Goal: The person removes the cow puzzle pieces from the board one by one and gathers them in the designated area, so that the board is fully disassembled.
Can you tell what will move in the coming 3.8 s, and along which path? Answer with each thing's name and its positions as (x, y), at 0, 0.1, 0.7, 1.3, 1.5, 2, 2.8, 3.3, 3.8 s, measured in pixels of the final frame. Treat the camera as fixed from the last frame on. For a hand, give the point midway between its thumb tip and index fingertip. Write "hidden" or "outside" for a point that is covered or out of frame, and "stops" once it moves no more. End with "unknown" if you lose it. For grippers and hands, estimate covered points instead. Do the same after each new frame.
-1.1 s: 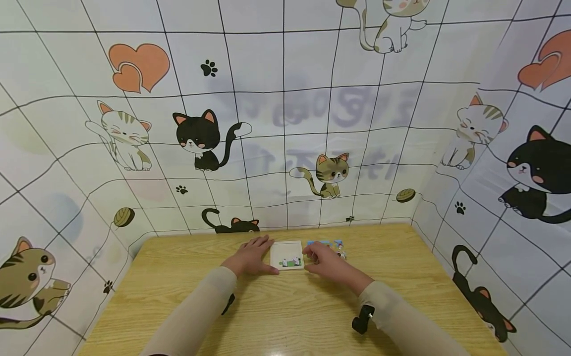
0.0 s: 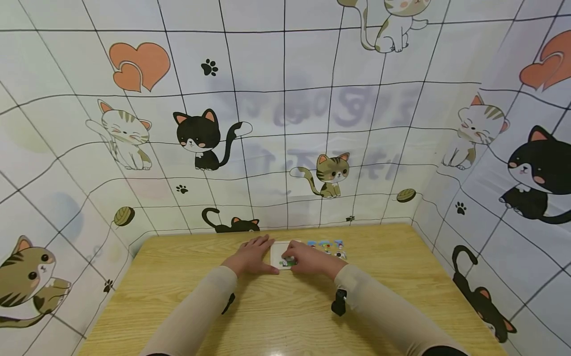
green and white cow puzzle edge piece: (286, 263) (286, 263) (286, 263) (287, 261) (288, 261) (291, 260) (305, 257) (312, 254) (319, 256)
right hand: (290, 264) (290, 264) (290, 265) (288, 265) (289, 265) (291, 261) (305, 257) (311, 256) (318, 257)

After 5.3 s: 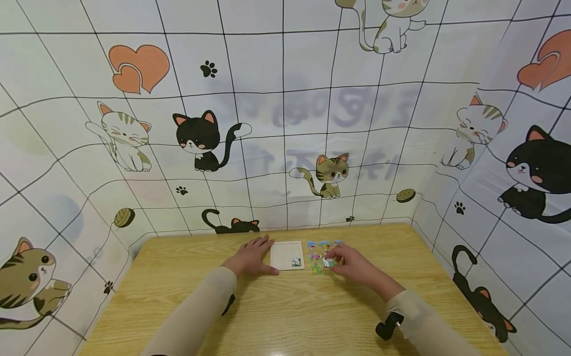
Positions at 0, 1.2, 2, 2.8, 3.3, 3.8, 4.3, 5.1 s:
right hand: (331, 264) (333, 270) (332, 270) (331, 268) (311, 260) (298, 261) stops

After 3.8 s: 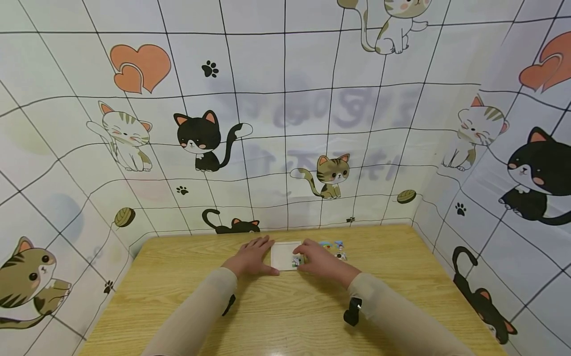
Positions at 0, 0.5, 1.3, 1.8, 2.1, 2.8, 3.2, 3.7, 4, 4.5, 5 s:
green and white cow puzzle corner piece: (296, 262) (297, 262) (296, 262) (296, 262) (295, 260) (299, 257) (306, 257) (315, 256) (319, 257) (327, 257) (333, 258)
right hand: (299, 262) (298, 265) (298, 266) (297, 266) (295, 264) (299, 259) (307, 259) (314, 258) (319, 258) (327, 259) (336, 261)

